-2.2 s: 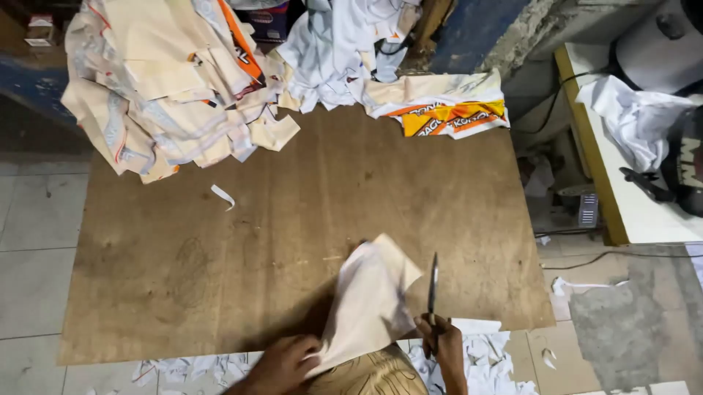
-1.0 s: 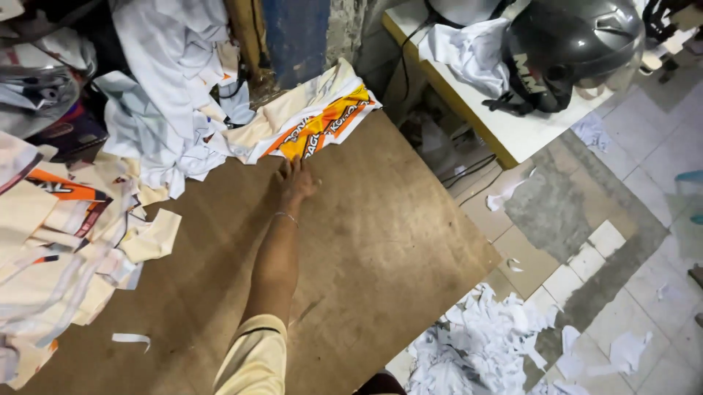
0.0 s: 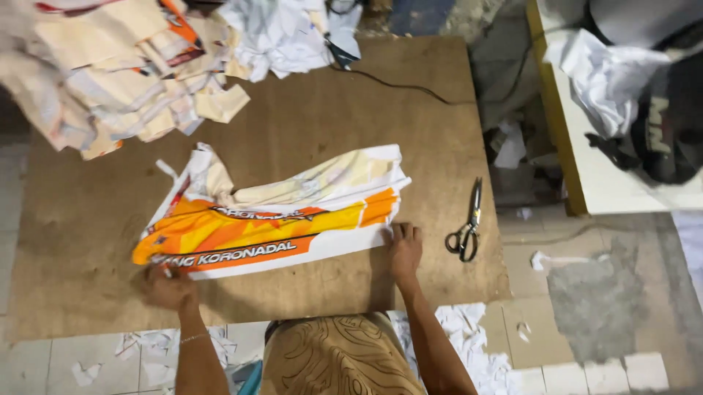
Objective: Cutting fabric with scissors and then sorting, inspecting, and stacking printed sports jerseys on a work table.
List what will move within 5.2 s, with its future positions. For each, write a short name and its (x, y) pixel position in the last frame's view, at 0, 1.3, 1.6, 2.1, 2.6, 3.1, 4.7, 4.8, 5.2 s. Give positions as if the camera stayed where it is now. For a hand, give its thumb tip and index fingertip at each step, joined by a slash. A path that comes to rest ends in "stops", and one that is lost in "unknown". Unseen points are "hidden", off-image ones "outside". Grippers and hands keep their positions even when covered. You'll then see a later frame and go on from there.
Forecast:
orange Team Lakay 12 jersey panel: (275, 219) (277, 146) (291, 171) (296, 239) (299, 251) (312, 228) (315, 216) (315, 215) (305, 212)
left hand: (162, 269)/(154, 270) (158, 224)/(137, 218) (161, 251)/(152, 252) (135, 336)/(137, 324) (148, 274)/(140, 269) (176, 193)/(172, 194) (152, 198)/(148, 204) (179, 217)/(166, 221) (173, 213)/(145, 206)
right hand: (386, 229)/(393, 224) (452, 197)/(467, 188) (453, 227)/(461, 221) (475, 316)/(474, 311) (471, 252)/(469, 254) (455, 208)/(460, 200) (446, 190)/(459, 185) (452, 224)/(464, 223) (443, 250)/(458, 259)

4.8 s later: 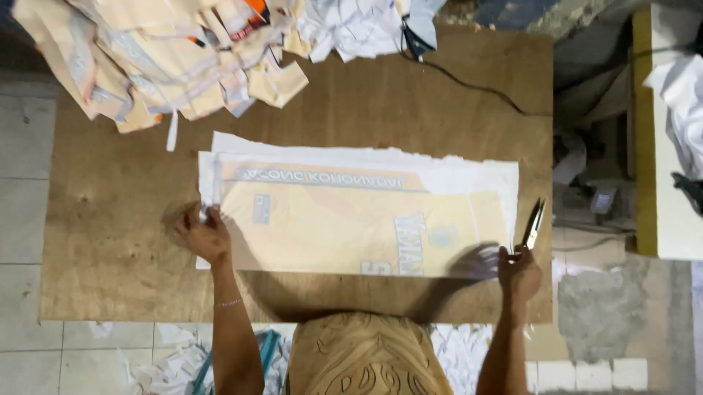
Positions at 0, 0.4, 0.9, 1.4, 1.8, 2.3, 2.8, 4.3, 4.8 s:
black-handled scissors: (532, 236) (532, 236) (532, 236) (527, 239) (519, 241) (481, 315) (425, 321) (415, 271) (413, 251)
orange Team Lakay 12 jersey panel: (357, 217) (349, 215) (319, 211) (342, 225) (362, 229) (339, 223) (360, 215) stops
left hand: (215, 205)/(201, 208) (210, 202)/(178, 190) (330, 207)/(324, 191) (461, 258)/(455, 254) (462, 259)/(463, 257) (450, 183)/(453, 172) (432, 231)/(431, 220) (419, 225)/(431, 206) (403, 212)/(420, 199)
right hand: (502, 246)/(514, 246) (491, 274)/(503, 283) (472, 270)/(475, 269) (518, 268)/(520, 259) (512, 266)/(529, 261) (477, 341)/(489, 335) (423, 345)/(431, 337) (405, 271)/(403, 287) (412, 243)/(398, 258)

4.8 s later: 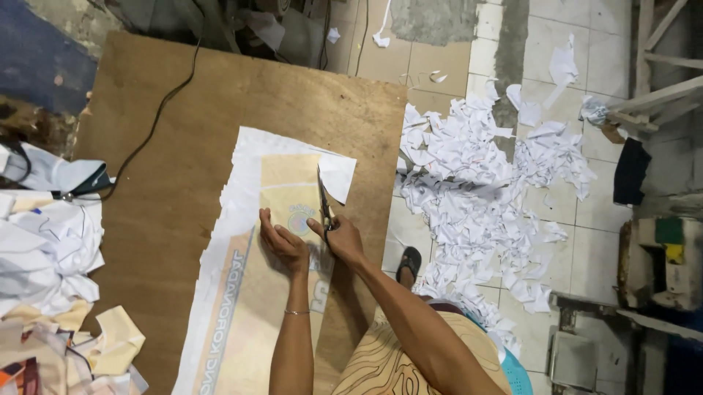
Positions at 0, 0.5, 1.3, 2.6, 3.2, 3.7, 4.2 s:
black-handled scissors: (325, 208) (316, 204) (342, 169) (332, 141) (306, 146) (294, 133) (258, 122)
left hand: (274, 226)/(262, 208) (269, 232)/(258, 215) (304, 211)/(292, 200) (325, 180)/(309, 191) (321, 181)/(304, 195) (322, 178)/(300, 190) (338, 143)/(308, 152)
right hand: (306, 222)/(326, 229) (294, 213)/(311, 226) (320, 170)/(332, 183) (366, 138)/(351, 138) (331, 146)/(324, 147) (316, 136)/(308, 128) (280, 105)/(252, 107)

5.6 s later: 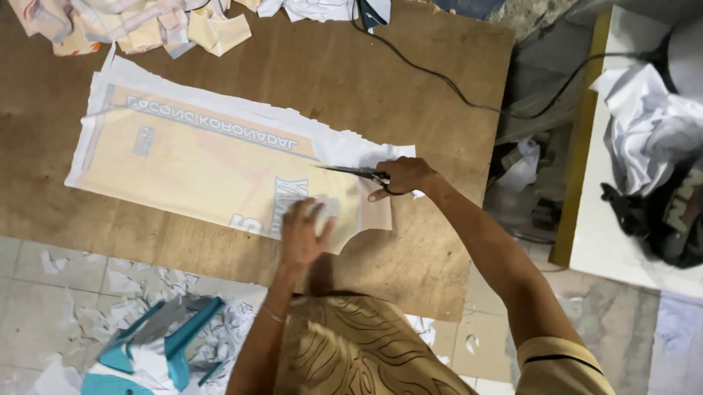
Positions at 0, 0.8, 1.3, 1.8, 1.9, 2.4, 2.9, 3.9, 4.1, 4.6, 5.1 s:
black-handled scissors: (365, 173) (316, 183) (326, 172) (327, 138) (326, 136) (301, 129) (271, 123) (211, 110) (199, 107) (163, 99) (136, 98)
left hand: (335, 222)/(326, 205) (277, 218)/(286, 205) (292, 228)/(292, 200) (303, 227)/(296, 201) (303, 226)/(296, 200) (294, 222)/(289, 191) (190, 174)/(176, 143) (115, 169)/(80, 146) (111, 169)/(75, 145) (109, 170)/(68, 145) (107, 171)/(65, 147)
right hand: (370, 203)/(379, 178) (308, 205)/(320, 202) (308, 188)/(337, 180) (332, 164)/(342, 142) (332, 162)/(343, 142) (304, 155)/(318, 134) (268, 149)/(289, 131) (213, 132)/(235, 122) (200, 129)/(222, 118) (161, 123)/(191, 109) (135, 121)/(162, 105)

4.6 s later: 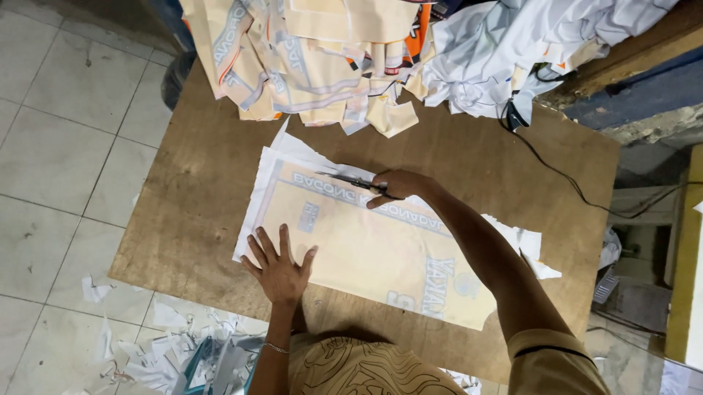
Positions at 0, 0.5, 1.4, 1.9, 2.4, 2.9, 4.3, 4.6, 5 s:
black-handled scissors: (360, 183) (328, 179) (349, 201) (523, 363) (490, 338) outside (239, 346) (242, 331) (247, 315)
long white fabric offcut: (417, 203) (417, 203) (441, 222) (567, 351) hidden hidden hidden hidden hidden
left hand: (315, 250)/(283, 224) (313, 251)/(279, 226) (314, 256)/(281, 232) (317, 258)/(285, 233) (300, 279)/(289, 259) (283, 311)/(283, 291) (274, 281)/(264, 261) (273, 284)/(263, 265) (275, 284)/(264, 268)
right hand: (368, 210)/(375, 190) (343, 205)/(350, 185) (329, 190)/(336, 202) (519, 324)/(518, 331) (465, 323)/(467, 305) (361, 378)/(372, 365) (260, 317)/(271, 321) (267, 299)/(271, 309) (275, 275)/(275, 291)

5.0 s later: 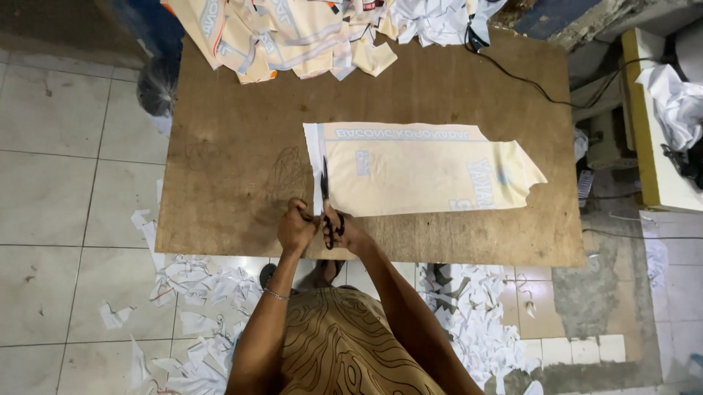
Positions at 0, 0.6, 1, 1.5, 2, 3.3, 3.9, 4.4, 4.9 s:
black-handled scissors: (326, 200) (328, 171) (328, 161) (389, 186) (545, 221) (554, 178) stops
orange Team Lakay 12 jersey panel: (423, 168) (423, 168) (423, 168) (423, 168) (446, 172) (262, 157) (251, 144) stops
cream jersey panel with red hem: outside outside outside outside outside outside outside (435, 31) (489, 118)
short white fabric strip: (314, 168) (315, 169) (317, 173) (117, 272) hidden hidden hidden hidden hidden
left hand: (318, 220)/(304, 208) (319, 219)/(306, 211) (318, 222)/(308, 211) (169, 234)/(160, 233) (417, 201)/(414, 176) (294, 157)/(255, 153) outside (432, 138)/(431, 131) (500, 159)/(499, 145)
right hand: (322, 198)/(322, 222) (318, 170)/(321, 192) (317, 157)/(323, 178) (372, 200)/(384, 206) (523, 226)/(535, 228) (530, 205)/(537, 191) (436, 202)/(444, 184) (449, 173)/(447, 160) (466, 163)/(462, 167)

